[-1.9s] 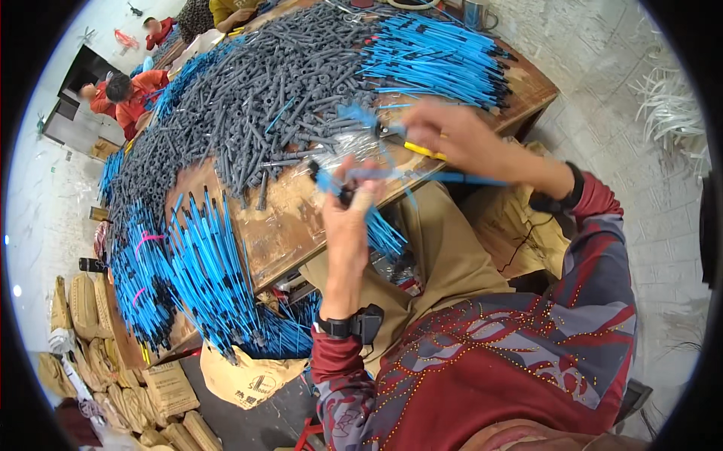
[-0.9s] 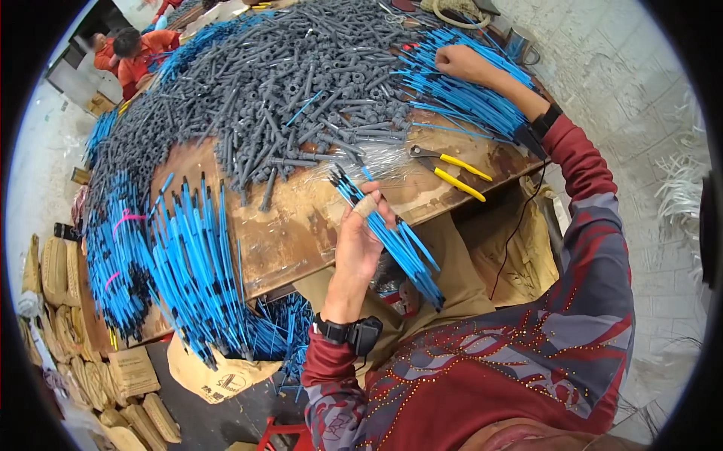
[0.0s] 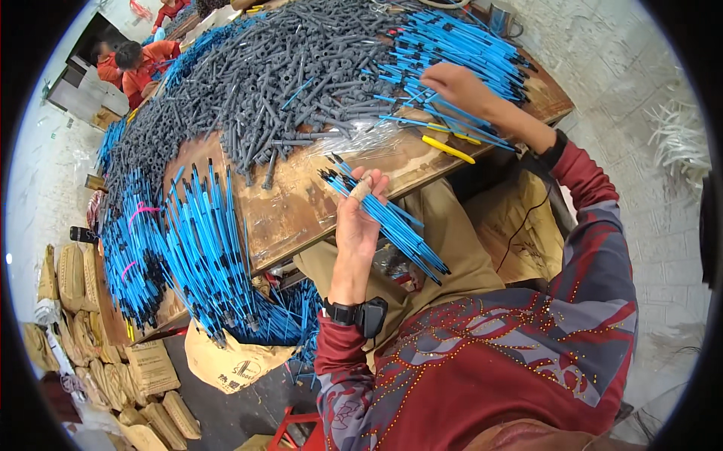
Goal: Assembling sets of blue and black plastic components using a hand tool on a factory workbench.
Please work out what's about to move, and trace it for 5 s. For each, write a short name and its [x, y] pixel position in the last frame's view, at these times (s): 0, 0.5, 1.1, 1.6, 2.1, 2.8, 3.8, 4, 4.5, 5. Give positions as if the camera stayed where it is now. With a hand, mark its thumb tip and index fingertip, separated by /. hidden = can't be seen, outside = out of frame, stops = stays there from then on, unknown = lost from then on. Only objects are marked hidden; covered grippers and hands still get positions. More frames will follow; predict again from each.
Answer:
bundle of blue ribs with black tips: [384, 218] [383, 218] [396, 226] [385, 211] [365, 220] [332, 270] [374, 209] [369, 206] [366, 211] [350, 232]
single blue rib with black tips: hidden hidden hidden hidden hidden hidden hidden hidden [479, 67] [382, 217]
left hand: [364, 184]/[360, 169] [362, 179]/[358, 165] [390, 192]/[385, 178] [382, 178]/[383, 176] [358, 186]/[357, 172] [321, 227]/[308, 223] [378, 190]/[361, 165] [370, 185]/[364, 164] [374, 190]/[369, 171] [357, 211]/[345, 198]
right hand: [425, 93]/[421, 88] [418, 83]/[424, 79] [412, 172]/[413, 173] [433, 86]/[431, 78] outside [363, 206]/[355, 199] [430, 131]/[430, 129] [406, 81]/[406, 71] [460, 21]/[456, 12] [391, 210]/[376, 204]

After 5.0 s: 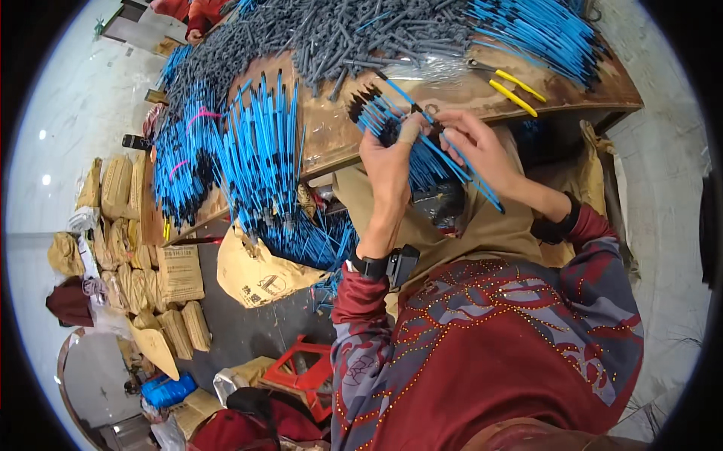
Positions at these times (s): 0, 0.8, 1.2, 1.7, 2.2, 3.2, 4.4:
bundle of blue ribs with black tips: [404, 144] [425, 152] [420, 143] [419, 137] [428, 146] [448, 197] [442, 206]
thin metal wire: hidden hidden hidden hidden hidden [447, 165] [432, 177]
left hand: [415, 123]/[405, 111] [431, 142]/[439, 132] [433, 140]/[437, 125] [436, 135]/[436, 114] [437, 138]/[436, 121] [456, 189]/[464, 176] [442, 185]/[461, 180]
right hand: [448, 133]/[435, 127] [443, 94]/[441, 87] [435, 78]/[435, 72] [442, 88]/[429, 76] [432, 114]/[424, 99] [483, 177]/[458, 161] [475, 175]/[446, 162]

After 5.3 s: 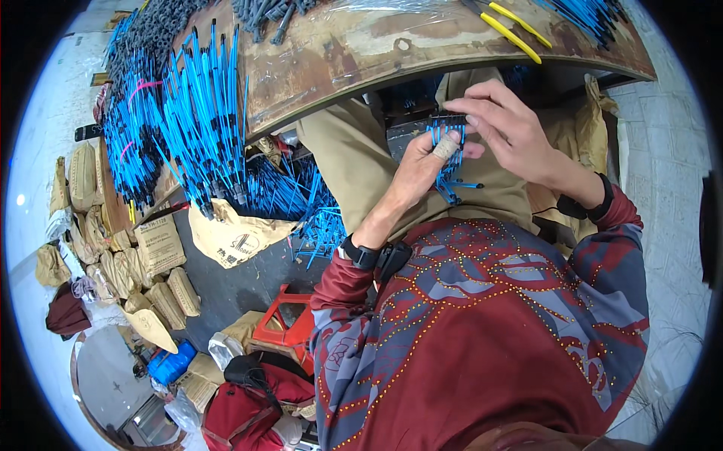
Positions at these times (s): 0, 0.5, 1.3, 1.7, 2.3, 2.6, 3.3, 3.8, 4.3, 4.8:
bundle of blue ribs with black tips: [447, 154] [431, 140] [421, 101] [406, 92] [394, 82] [393, 83] [393, 84] [398, 85] stops
thin metal wire: [441, 118] [413, 104] hidden hidden hidden hidden hidden [380, 70] stops
left hand: [454, 134]/[470, 132] [433, 119]/[455, 117] [436, 92]/[443, 77] [423, 83]/[431, 68] [415, 82]/[425, 67] [414, 83]/[425, 66] [415, 82]/[426, 66] [417, 79]/[428, 62] [419, 81]/[431, 67] [424, 79]/[434, 63]
right hand: [479, 124]/[453, 105] [458, 107]/[421, 88] [434, 29]/[430, 22] [456, 34]/[418, 14] [458, 50]/[406, 20] [457, 48]/[408, 23] [452, 42]/[416, 23] [445, 40]/[410, 22] [439, 43]/[403, 29] [443, 51]/[400, 24]

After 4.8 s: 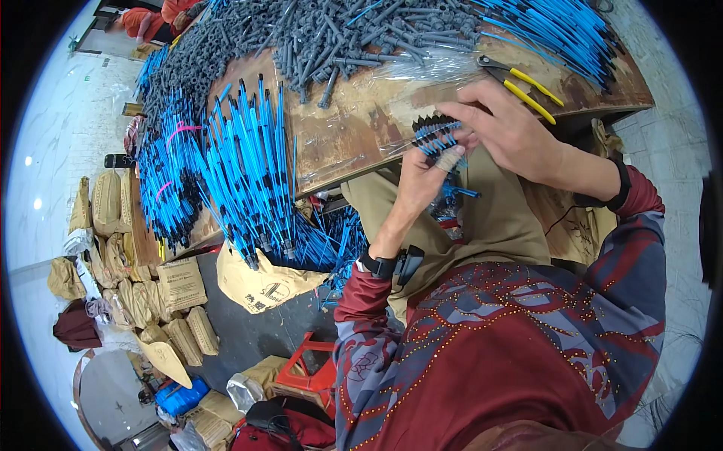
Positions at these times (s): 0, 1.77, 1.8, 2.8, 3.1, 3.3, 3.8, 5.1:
bundle of blue ribs with black tips: [441, 152] [437, 149] [438, 148] [441, 148] [443, 148] [443, 149] [445, 151] [427, 185]
thin metal wire: hidden [452, 109] [452, 109] [451, 111] [452, 111] [453, 113] [448, 114] [413, 132]
left hand: [460, 150]/[468, 134] [458, 145]/[462, 125] [458, 146]/[462, 125] [459, 149]/[466, 129] [464, 150]/[471, 132] [464, 150]/[471, 131] [465, 151]/[473, 132] [443, 181]/[449, 165]
right hand: [479, 129]/[447, 108] [498, 123]/[474, 100] [497, 123]/[473, 100] [489, 104]/[476, 99] [494, 109]/[479, 102] [495, 115]/[481, 105] [492, 114]/[475, 99] [459, 144]/[432, 159]

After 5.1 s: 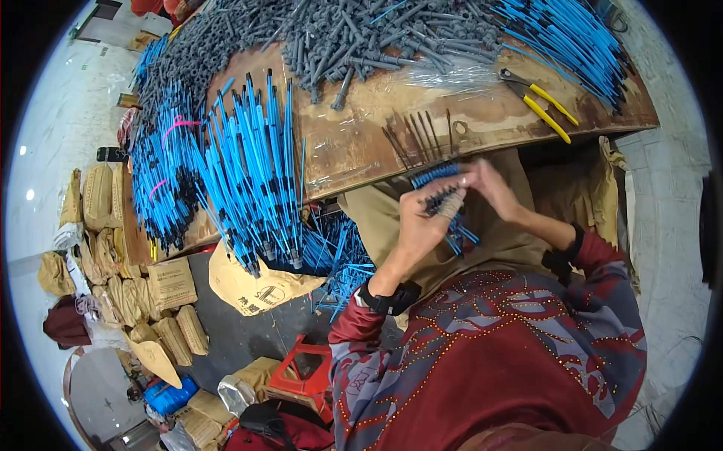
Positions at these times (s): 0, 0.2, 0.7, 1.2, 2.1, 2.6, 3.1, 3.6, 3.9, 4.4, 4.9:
bundle of blue ribs with black tips: [443, 197] [439, 179] [420, 165] [435, 192] [430, 188] [430, 188] [430, 186] [429, 185] [432, 184] [431, 183] [454, 186]
thin metal wire: hidden [421, 171] hidden hidden [439, 225] [447, 218] [449, 211] [456, 195] [458, 194] [459, 192] hidden
thin metal wire: [436, 144] [431, 146] [401, 120] [425, 192] [441, 198] [447, 193] [451, 187] [452, 178] [454, 178] [456, 177] hidden
left hand: [461, 195]/[469, 179] [461, 182]/[467, 167] [399, 188]/[380, 169] [438, 181]/[440, 148] [435, 183]/[440, 146] [435, 190]/[441, 144] [431, 187]/[442, 141] [419, 188]/[448, 142] [422, 191]/[452, 142] [425, 190]/[450, 144] [458, 186]/[459, 153]
right hand: [477, 158]/[446, 170] [486, 164]/[469, 146] [406, 159]/[397, 146] [428, 201]/[415, 189] [470, 84]/[467, 75] [457, 120]/[440, 108] [447, 115]/[431, 103] [431, 116]/[414, 104] [439, 113]/[426, 100] [452, 122]/[425, 103] [445, 185]/[426, 146]

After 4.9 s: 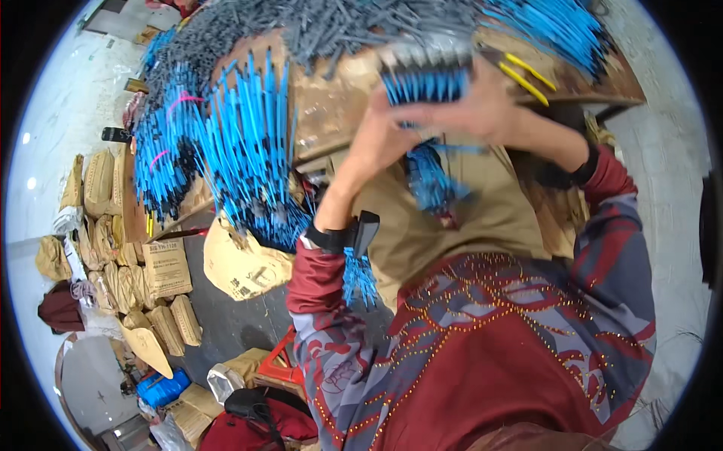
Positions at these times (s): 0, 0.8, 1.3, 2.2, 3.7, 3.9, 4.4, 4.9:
bundle of blue ribs with black tips: [428, 130] [451, 149] [450, 141] [439, 151] stops
gray plastic runner tube: hidden hidden hidden [380, 96] [399, 90] [398, 92] stops
left hand: [435, 136]/[434, 105] [419, 157]/[422, 146] [322, 55]/[324, 49] [376, 99]/[373, 81] [402, 107]/[390, 100] [407, 104]/[391, 91] stops
right hand: [416, 122]/[397, 87] [448, 139]/[426, 128] [439, 137]/[424, 130] [429, 132]/[410, 123] [426, 132]/[414, 129] [427, 133]/[413, 130] [425, 139]/[410, 133] [425, 141]/[409, 135]

